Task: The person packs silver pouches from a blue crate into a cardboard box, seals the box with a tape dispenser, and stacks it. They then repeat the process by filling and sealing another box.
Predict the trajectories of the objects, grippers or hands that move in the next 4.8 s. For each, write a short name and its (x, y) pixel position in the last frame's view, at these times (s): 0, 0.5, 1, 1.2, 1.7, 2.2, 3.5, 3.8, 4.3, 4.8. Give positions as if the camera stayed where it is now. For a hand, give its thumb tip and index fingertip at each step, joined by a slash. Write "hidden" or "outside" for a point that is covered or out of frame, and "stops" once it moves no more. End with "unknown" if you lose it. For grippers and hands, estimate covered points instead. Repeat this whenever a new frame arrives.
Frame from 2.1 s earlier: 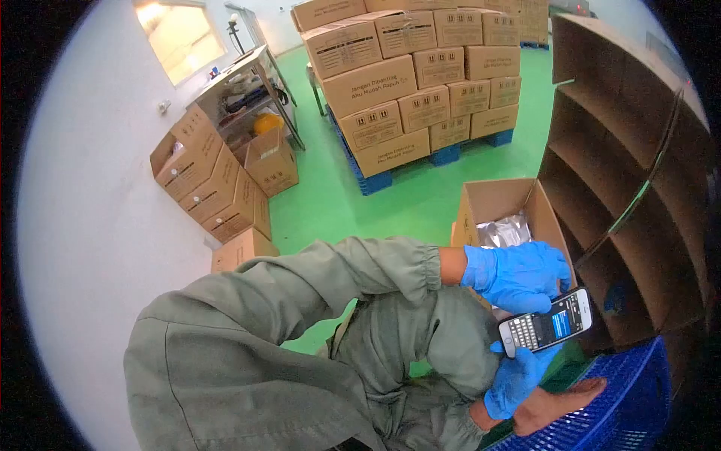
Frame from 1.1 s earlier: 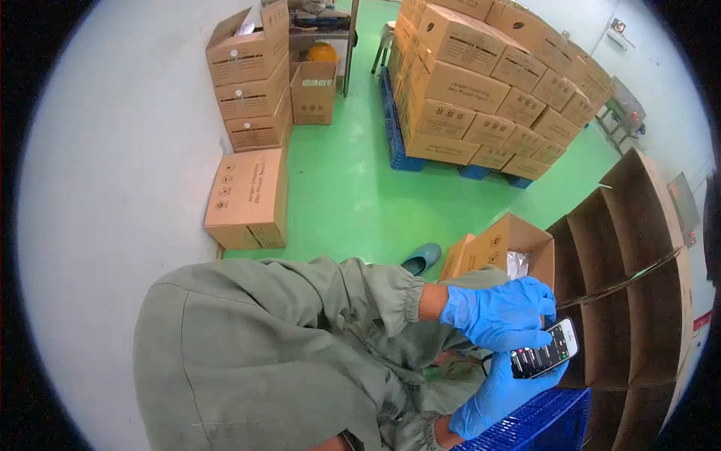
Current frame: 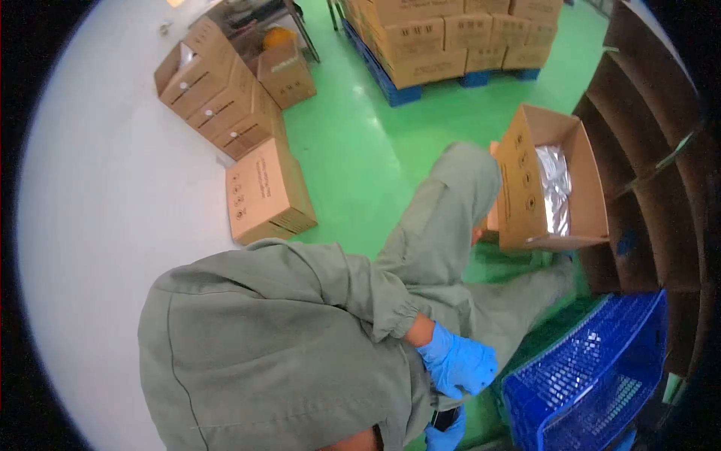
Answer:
white smartphone: (446, 417) (443, 415) (457, 396) (456, 398) hidden hidden hidden hidden hidden hidden
silver pouch: hidden hidden hidden hidden hidden hidden hidden hidden (618, 373) (573, 410)
left hand: (456, 396)/(465, 387) (450, 385)/(453, 381) (462, 369)/(466, 365) (461, 380)/(466, 375) (474, 363)/(481, 355) (504, 165)/(530, 91) (494, 44)/(488, 30) (465, 43)/(457, 31) (514, 62)/(506, 50) (518, 79)/(519, 78)
right hand: (432, 420)/(457, 402) (427, 419)/(451, 397) (442, 407)/(478, 386) (444, 402)/(477, 384) (498, 379)/(494, 381) (496, 395)/(507, 380) (612, 287)/(618, 281) (602, 253)/(607, 246) (635, 402)/(629, 404) (577, 406)/(576, 410)

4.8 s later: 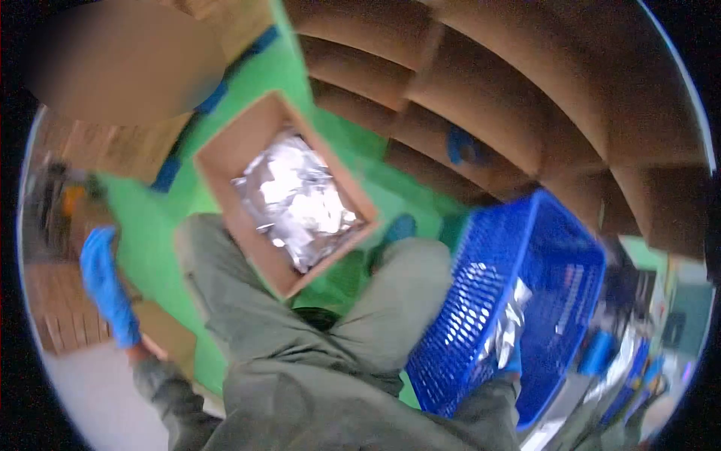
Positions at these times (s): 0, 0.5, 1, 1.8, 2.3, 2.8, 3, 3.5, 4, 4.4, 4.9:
cardboard box: (286, 197) (286, 197) (279, 187) (282, 199) (286, 192) (286, 190) (255, 183) (277, 196) (286, 188) (278, 196) (283, 199)
silver pouch: (507, 327) (588, 287) (279, 145) (274, 168) stops
silver pouch: hidden hidden hidden (503, 317) (522, 308) (542, 247) (308, 211) (289, 222) stops
left hand: (104, 247)/(107, 233) (276, 293)/(271, 270) (294, 304)/(290, 283) (303, 299)/(297, 283) (300, 303)/(292, 288) (296, 306)/(291, 290) (288, 317)/(281, 295) (286, 323)/(282, 295) (297, 318)/(294, 289) (221, 198)/(206, 165) (250, 191)/(234, 165)
right hand: (506, 326)/(510, 327) (586, 323)/(606, 320) (233, 180)/(244, 161) (499, 366)/(506, 360) (513, 306)/(518, 302) (572, 366)/(602, 342) (320, 225)/(341, 198) (249, 218)/(269, 197) (258, 213)/(261, 176) (314, 244)/(320, 236) (293, 237)/(303, 220)

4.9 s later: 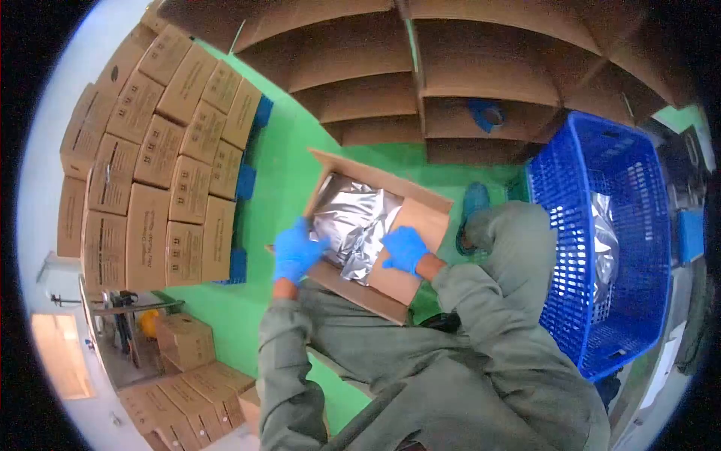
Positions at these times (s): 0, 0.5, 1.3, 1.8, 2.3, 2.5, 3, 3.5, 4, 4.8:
left hand: (332, 240)/(307, 225) (374, 264)/(336, 233) (372, 268)/(347, 234) (373, 268)/(344, 237) (345, 275)/(335, 247) (358, 214)/(344, 184) unknown
right hand: (386, 263)/(388, 245) (351, 215)/(349, 168) (336, 206)/(330, 183) (381, 163)/(385, 148) (371, 252)/(366, 221) (382, 243)/(375, 220) (391, 234)/(391, 223) (381, 216)/(394, 184) (460, 124)/(451, 138) (347, 173)/(342, 184)

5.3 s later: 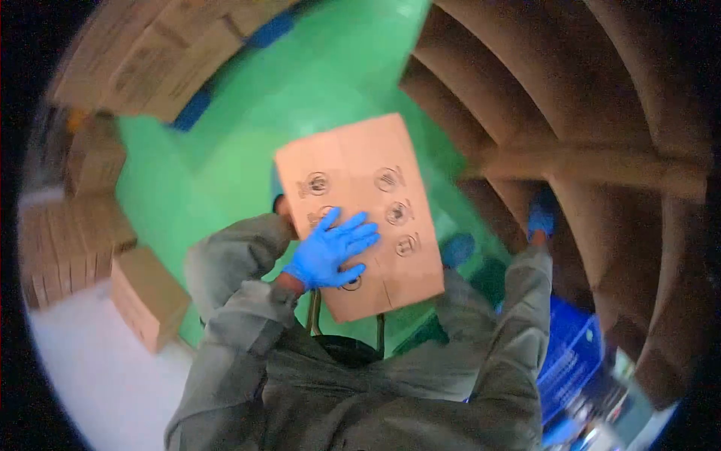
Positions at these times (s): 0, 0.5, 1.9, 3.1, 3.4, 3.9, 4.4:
cardboard box: (360, 216) (358, 222) (367, 221) (361, 215) (376, 240) (354, 217) (362, 206)
blue tape dispenser: (544, 206) (470, 287) (360, 194) (399, 331) (393, 308) (445, 291) (544, 209)
left hand: (361, 266)/(374, 233) (361, 269)/(377, 237) (339, 122)/(335, 124) (389, 133)/(357, 126) (406, 334)/(436, 321) (391, 330)/(393, 318) (445, 320)/(472, 239)
right hand: (534, 203)/(540, 194) (495, 281)/(485, 268) (366, 213)/(377, 210) (403, 334)/(408, 345) (387, 298)/(389, 304) (431, 297)/(435, 299) (534, 213)/(547, 208)

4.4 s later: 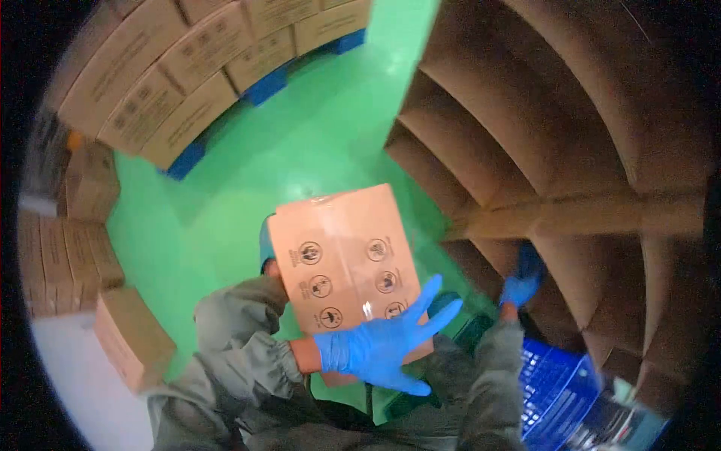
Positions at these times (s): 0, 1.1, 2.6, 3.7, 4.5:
cardboard box: (349, 276) (292, 106) hidden (310, 88) (310, 88)
cardboard box: hidden hidden hidden (326, 277) (346, 304)
silver pouch: hidden hidden hidden outside (329, 203)
left hand: (428, 379)/(454, 305) (338, 243)/(342, 192) outside/(125, 377) (269, 309)/(275, 302) (304, 356)/(263, 305)
right hand: (520, 267)/(533, 260) (333, 112)/(363, 119) unknown

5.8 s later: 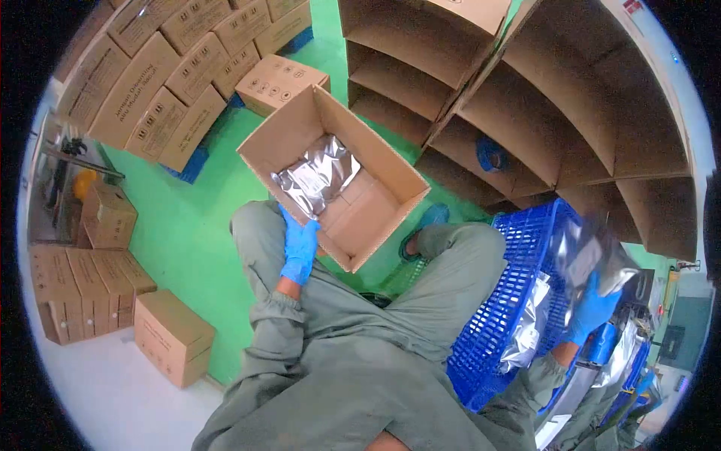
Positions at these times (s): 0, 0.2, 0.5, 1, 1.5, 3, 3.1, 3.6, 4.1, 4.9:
cardboard box: (333, 178) (333, 177) (319, 176) (336, 180) (334, 179) (330, 181) (329, 181) (331, 171) (316, 172) (333, 179)
silver pouch: (591, 262) (532, 153) (348, 189) (355, 202) (355, 202) (355, 202) (355, 202) (355, 202) hidden hidden
silver pouch: hidden hidden hidden (548, 321) (549, 319) (310, 163) stops
silver pouch: hidden hidden hidden hidden hidden (519, 317) (521, 315) (578, 277) (356, 154) (357, 199)
left hand: (315, 224)/(284, 199) (314, 225)/(283, 200) (309, 224)/(285, 198) (312, 223)/(306, 207) (307, 222)/(291, 199) (307, 222)/(294, 201) (304, 220)/(293, 203) (311, 219)/(282, 198) (311, 219)/(284, 193) (304, 217)/(294, 199)
right hand: (596, 272)/(619, 278) (554, 209)/(594, 194) (387, 167)/(397, 133) (575, 337)/(570, 341) (552, 338)/(545, 333) (537, 353)/(528, 355) (533, 345)/(524, 343) (591, 283)/(612, 286) (397, 150)/(403, 129) (507, 344)/(496, 342)

